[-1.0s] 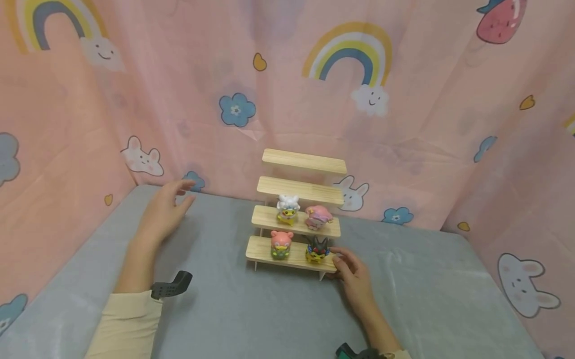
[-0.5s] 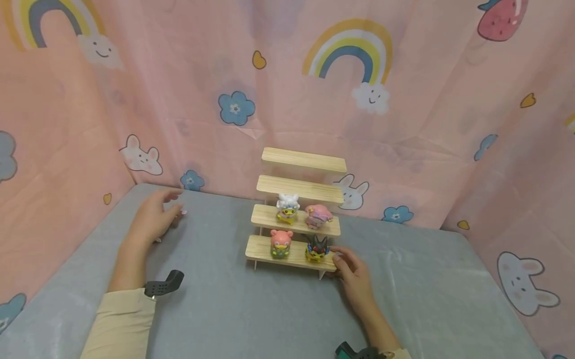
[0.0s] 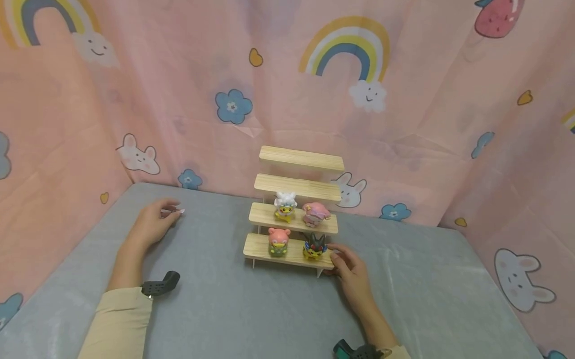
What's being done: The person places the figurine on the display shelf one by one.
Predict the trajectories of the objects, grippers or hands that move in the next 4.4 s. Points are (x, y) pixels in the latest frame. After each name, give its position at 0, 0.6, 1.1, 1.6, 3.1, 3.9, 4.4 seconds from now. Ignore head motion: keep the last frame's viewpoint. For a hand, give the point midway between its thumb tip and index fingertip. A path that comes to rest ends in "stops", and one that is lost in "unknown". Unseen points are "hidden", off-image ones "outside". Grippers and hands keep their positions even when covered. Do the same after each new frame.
small brown animal figurine: (172, 211) (177, 216) (179, 217) (177, 205) (237, 160) (286, 171) (304, 170)
left hand: (190, 207) (194, 214) (199, 218) (198, 203) (259, 163) (306, 174) (320, 175)

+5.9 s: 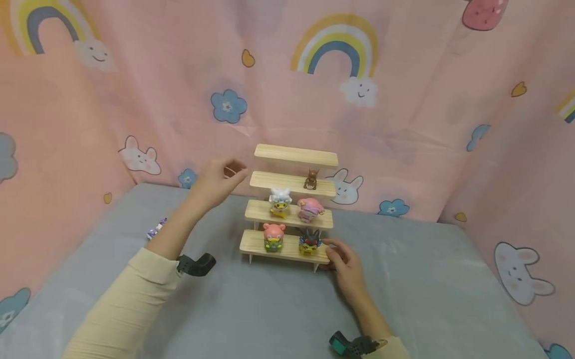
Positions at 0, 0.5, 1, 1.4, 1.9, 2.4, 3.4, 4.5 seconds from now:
purple and black Kuromi figurine: (157, 229) (157, 229) (157, 229) (161, 231) (166, 229) (162, 219) (211, 176) (284, 168)
left hand: (256, 171) (196, 193) (171, 212) (173, 219) (181, 229) (182, 222) (229, 179) (298, 172)

